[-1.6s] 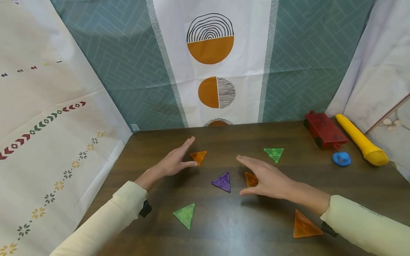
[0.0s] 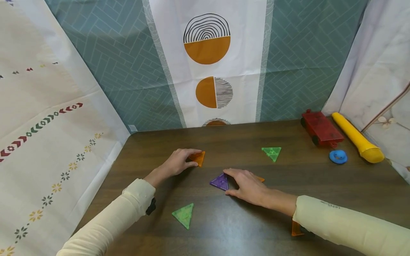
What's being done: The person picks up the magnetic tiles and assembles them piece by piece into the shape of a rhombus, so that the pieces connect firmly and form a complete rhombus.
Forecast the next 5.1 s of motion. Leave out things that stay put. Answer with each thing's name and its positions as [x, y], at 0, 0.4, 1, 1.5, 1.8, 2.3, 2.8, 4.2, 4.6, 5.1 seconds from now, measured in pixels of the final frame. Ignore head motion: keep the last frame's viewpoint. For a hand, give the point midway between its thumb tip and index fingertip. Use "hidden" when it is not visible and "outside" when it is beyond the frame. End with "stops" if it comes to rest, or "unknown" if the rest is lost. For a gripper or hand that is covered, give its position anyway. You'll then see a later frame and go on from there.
orange triangular magnetic tile: [199, 158] [202, 159] [206, 164] [210, 166] [209, 167] [210, 167] [211, 167] [215, 172] stops
left hand: [198, 159] [200, 160] [203, 164] [206, 166] [207, 162] [206, 164] [207, 166] [212, 171] [211, 170] [211, 167]

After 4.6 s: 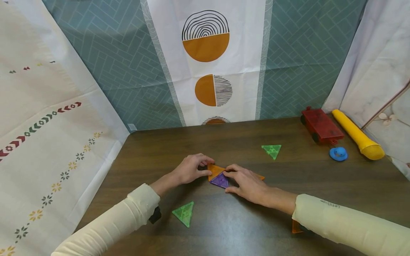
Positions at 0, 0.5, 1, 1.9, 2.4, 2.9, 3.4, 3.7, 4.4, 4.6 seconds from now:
left hand: [211, 169] [210, 166] [215, 167] [217, 173] [210, 170] [193, 186] [189, 208] [189, 213] [190, 211] [190, 207]

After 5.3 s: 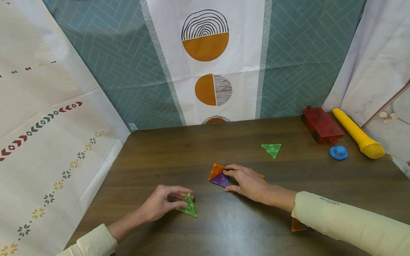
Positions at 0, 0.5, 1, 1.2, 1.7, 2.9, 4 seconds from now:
green triangular magnetic tile: [188, 206] [192, 201] [207, 185] [212, 182] [218, 181] stops
left hand: [189, 201] [190, 197] [204, 181] [208, 179] [215, 179] [213, 177] [207, 167]

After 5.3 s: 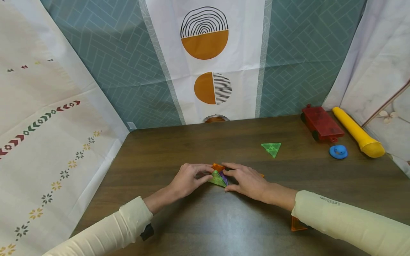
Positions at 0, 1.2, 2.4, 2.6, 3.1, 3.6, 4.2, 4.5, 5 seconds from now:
left hand: [212, 176] [211, 176] [210, 178] [210, 178] [209, 179] [203, 168] [215, 154] [232, 171] [246, 196]
right hand: [222, 182] [222, 182] [222, 182] [222, 182] [223, 180] [241, 164] [268, 149] [273, 147] [274, 146]

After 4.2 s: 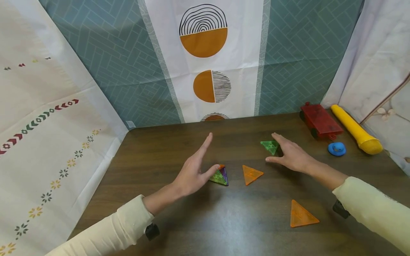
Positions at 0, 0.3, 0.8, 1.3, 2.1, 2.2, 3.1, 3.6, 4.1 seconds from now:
green triangular magnetic tile: [270, 146] [270, 146] [268, 145] [268, 145] [267, 145] [267, 145] [267, 146] [266, 150] [263, 151]
left hand: [214, 152] [231, 169] [245, 193] [246, 197] stops

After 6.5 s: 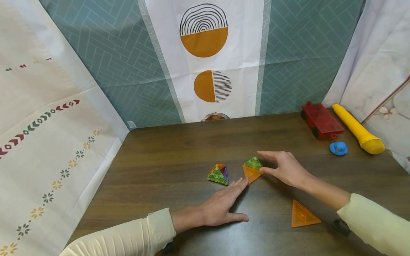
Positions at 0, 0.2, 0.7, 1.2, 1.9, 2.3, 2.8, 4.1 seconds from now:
orange triangular magnetic tile: [302, 216] [302, 216] [302, 216] [302, 216] [301, 215] [300, 214] [293, 206] [269, 184]
right hand: [257, 161] [259, 163] [268, 171] [284, 191] [295, 209] [295, 211] [289, 205] [270, 183]

